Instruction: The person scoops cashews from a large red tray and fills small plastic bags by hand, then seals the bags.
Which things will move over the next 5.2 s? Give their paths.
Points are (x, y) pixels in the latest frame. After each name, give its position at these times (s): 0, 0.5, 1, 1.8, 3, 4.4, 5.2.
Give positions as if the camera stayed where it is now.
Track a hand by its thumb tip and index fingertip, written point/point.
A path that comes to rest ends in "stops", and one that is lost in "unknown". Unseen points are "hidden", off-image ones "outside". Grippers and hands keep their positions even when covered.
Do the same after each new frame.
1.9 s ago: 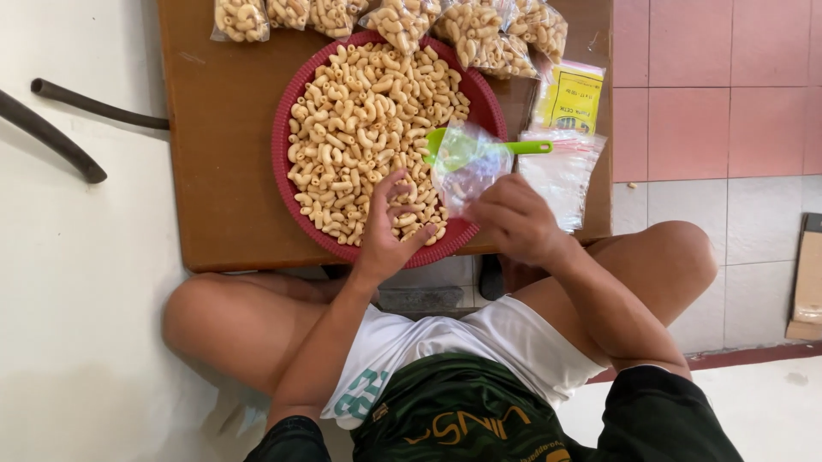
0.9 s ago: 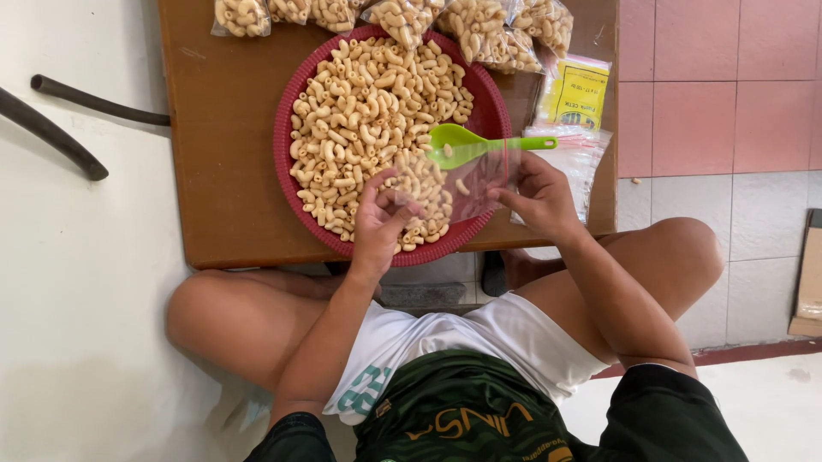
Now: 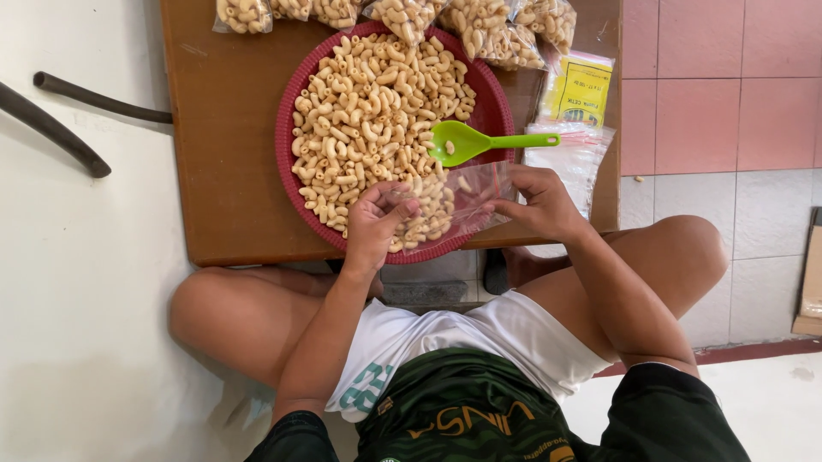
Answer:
clear plastic zip bag: (452, 205) (449, 201) (455, 185) (451, 197) (464, 193) (455, 185) (455, 183)
left hand: (418, 204)/(407, 184) (403, 193)/(409, 193) (404, 191)/(394, 183) (394, 185)/(394, 182) (426, 205)/(408, 172) (410, 189)/(402, 169) (420, 194)/(412, 193)
right hand: (481, 206)/(484, 199) (475, 206)/(479, 199) (479, 193)/(488, 182) (507, 214)/(484, 190) (509, 175)/(510, 174) (483, 192)/(485, 183) (473, 186)/(483, 177)

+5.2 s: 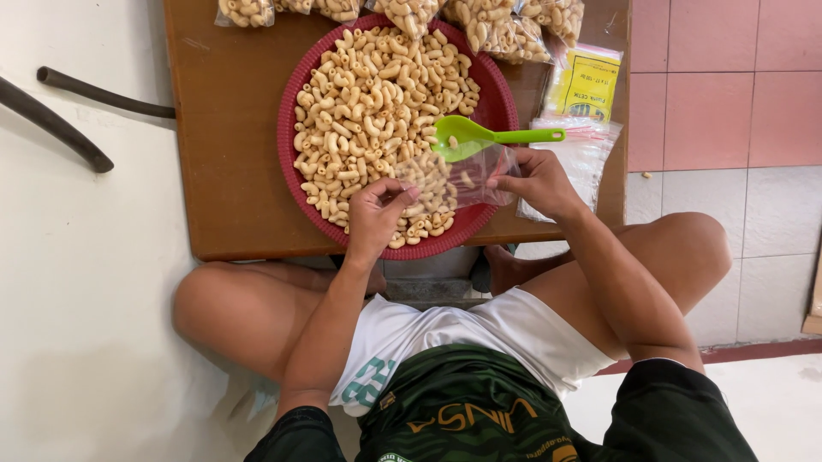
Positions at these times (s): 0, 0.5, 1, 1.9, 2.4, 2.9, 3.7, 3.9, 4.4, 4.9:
clear plastic zip bag: (456, 180) (457, 175) (473, 181) (472, 201) (476, 206) (463, 199) (457, 85) (478, 88) (500, 98) (491, 81)
left hand: (420, 190)/(413, 189) (410, 183)/(409, 188) (428, 193)/(423, 197) (448, 216)/(436, 208) (429, 202)/(437, 196) (419, 205)/(415, 198) (405, 128)/(391, 106) (422, 125)/(409, 113) (439, 116)/(428, 116) (435, 115)/(412, 85)
right hand: (474, 183)/(484, 173) (484, 183)/(491, 173) (516, 182)/(515, 175) (511, 201)/(508, 197) (498, 212)/(503, 207) (494, 199)/(510, 196) (501, 111)/(502, 111) (522, 103)/(523, 111) (538, 117)/(546, 119) (550, 79)/(546, 109)

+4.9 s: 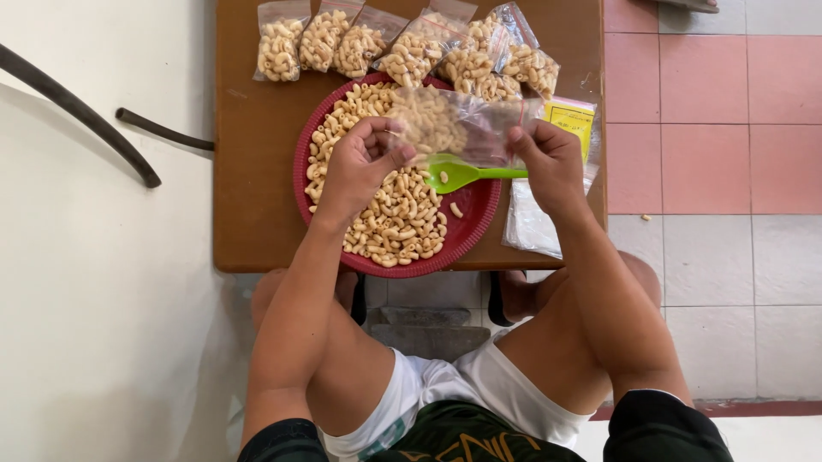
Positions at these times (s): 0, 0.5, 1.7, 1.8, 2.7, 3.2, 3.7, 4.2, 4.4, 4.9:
clear plastic zip bag: (460, 127) (432, 128) (460, 153) (456, 157) (457, 168) (404, 111) (387, 110) (399, 116) (402, 119) (409, 131)
green plastic scoop: (469, 173) (469, 173) (469, 173) (469, 173) (469, 173) (466, 172) (459, 141) (496, 152) (465, 182) (480, 135)
left hand: (413, 152)/(397, 129) (464, 180)/(458, 128) (458, 164)/(447, 158) (460, 168)/(447, 163) (463, 196)/(459, 130) (415, 135)/(402, 89) (401, 128)/(382, 84) (409, 140)/(395, 92) (411, 146)/(396, 93) (416, 159)/(402, 106)
right hand: (509, 126)/(509, 149) (439, 158)/(461, 159) (495, 138)/(485, 146) (485, 141)/(480, 147) (473, 160)/(470, 151) (470, 174)/(482, 161) (464, 147)/(472, 135) (509, 154)/(506, 150) (478, 186)/(470, 181) (499, 149)/(494, 134)

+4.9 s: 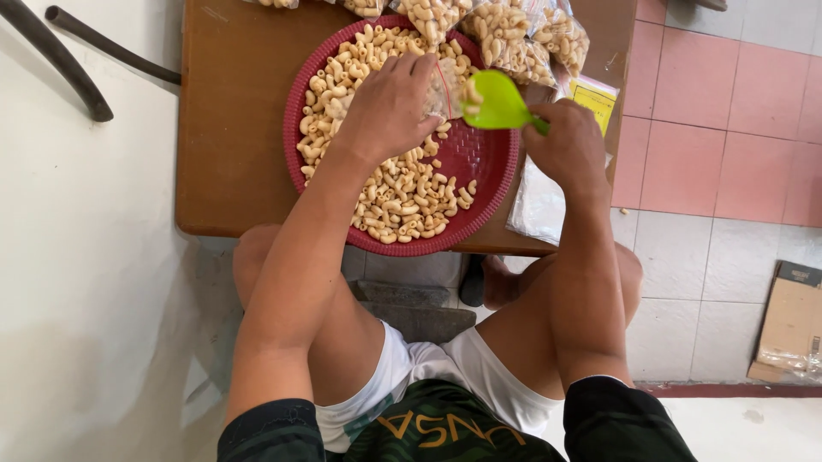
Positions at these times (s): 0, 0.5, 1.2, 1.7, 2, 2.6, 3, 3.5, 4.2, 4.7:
clear plastic zip bag: (437, 92) (463, 96) (474, 78) (500, 121) (451, 65) (414, 69) (430, 60) (442, 69) (449, 92) (475, 86)
green plastic scoop: (511, 108) (507, 74) (582, 53) (564, 84) (542, 72) (507, 119) (487, 157) (505, 127) (533, 77) (558, 59)
left hand: (440, 126)/(433, 61) (476, 116)/(448, 47) (494, 99)/(458, 31) (485, 147)/(494, 82) (446, 92)/(437, 32) (417, 30)/outside (437, 41)/outside (450, 78)/(435, 63) (457, 114)/(439, 92) (484, 100)/(473, 69)
right hand: (533, 127)/(527, 110) (521, 101)/(533, 80) (563, 85)/(581, 76) (543, 107)/(551, 96) (562, 112)/(561, 89) (529, 144)/(523, 132) (511, 166)/(493, 156) (535, 137)/(524, 131) (556, 105)/(559, 86) (589, 89)/(594, 73)

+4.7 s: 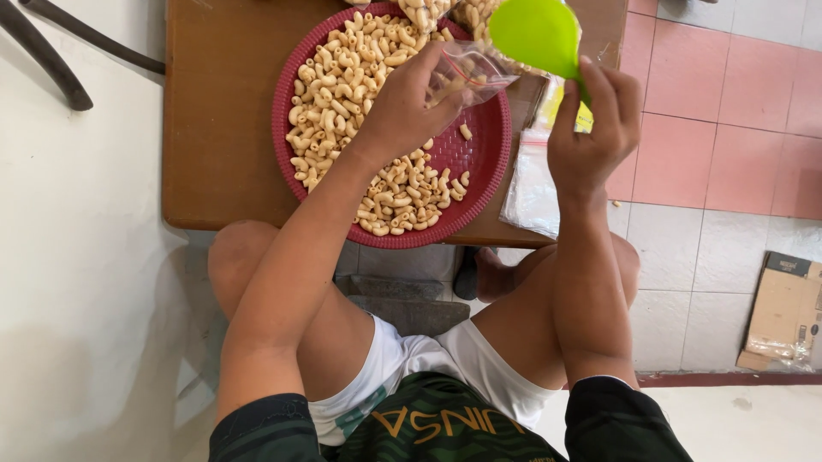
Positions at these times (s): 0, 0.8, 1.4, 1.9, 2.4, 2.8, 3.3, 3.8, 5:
clear plastic zip bag: (464, 76) (414, 53) (416, 62) (437, 71) (432, 78) (440, 91) (470, 130) (462, 109) (491, 139)
green plastic scoop: (546, 45) (488, 138) (473, 130) (498, 112) (493, 113) (522, 88) (520, 101) (578, 73) (565, 131)
left hand: (473, 90)/(462, 58) (424, 55)/(399, 12) (429, 65)/(423, 38) (439, 79)/(450, 35) (453, 77)/(436, 56) (458, 96)/(447, 78) (495, 138)/(484, 95) (486, 126)/(478, 96) (507, 182)/(511, 93)
right hand: (578, 78)/(583, 62) (503, 154)/(506, 146) (500, 138)/(493, 130) (524, 126)/(521, 113) (518, 127)/(515, 116) (551, 111)/(549, 94) (558, 111)/(554, 102) (577, 107)/(585, 94) (526, 145)/(528, 138)

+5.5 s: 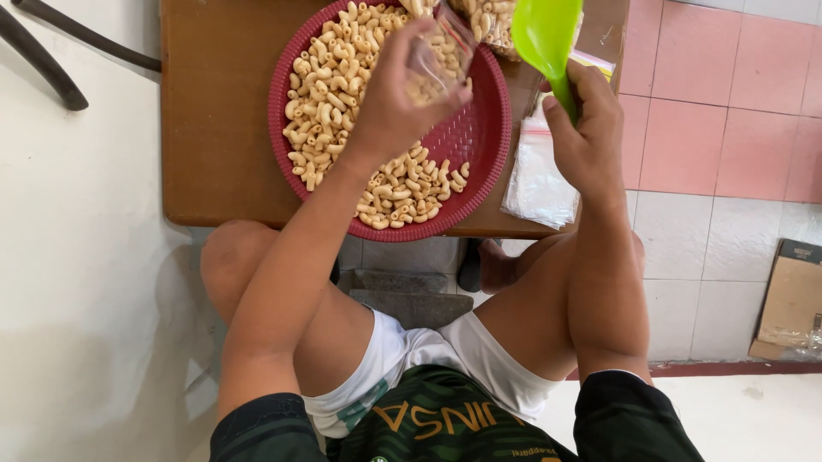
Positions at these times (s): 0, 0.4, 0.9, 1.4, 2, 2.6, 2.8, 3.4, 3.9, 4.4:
clear plastic zip bag: (437, 62) (357, 44) (379, 54) (433, 113) (450, 110) (367, 60) (356, 53) (345, 60) (351, 57) (356, 56)
green plastic scoop: (550, 45) (498, 134) (480, 160) (527, 75) (520, 62) (471, 116) (455, 138) (498, 93) (464, 124) (472, 125)
left hand: (474, 93)/(438, 26) (395, 42)/outside (418, 67)/(376, 16) (455, 136)/(426, 89) (476, 131)/(453, 76) (409, 64)/(359, 8) (401, 58)/outside (388, 57)/outside (394, 57)/outside (396, 66)/(351, 15)
right hand: (550, 100)/(549, 77) (541, 146)/(514, 126) (511, 155)/(491, 154) (573, 105)/(562, 79) (570, 90)/(570, 72) (505, 138)/(479, 139) (502, 142)/(469, 138) (504, 100)/(513, 91) (476, 116)/(475, 113) (495, 105)/(487, 106)

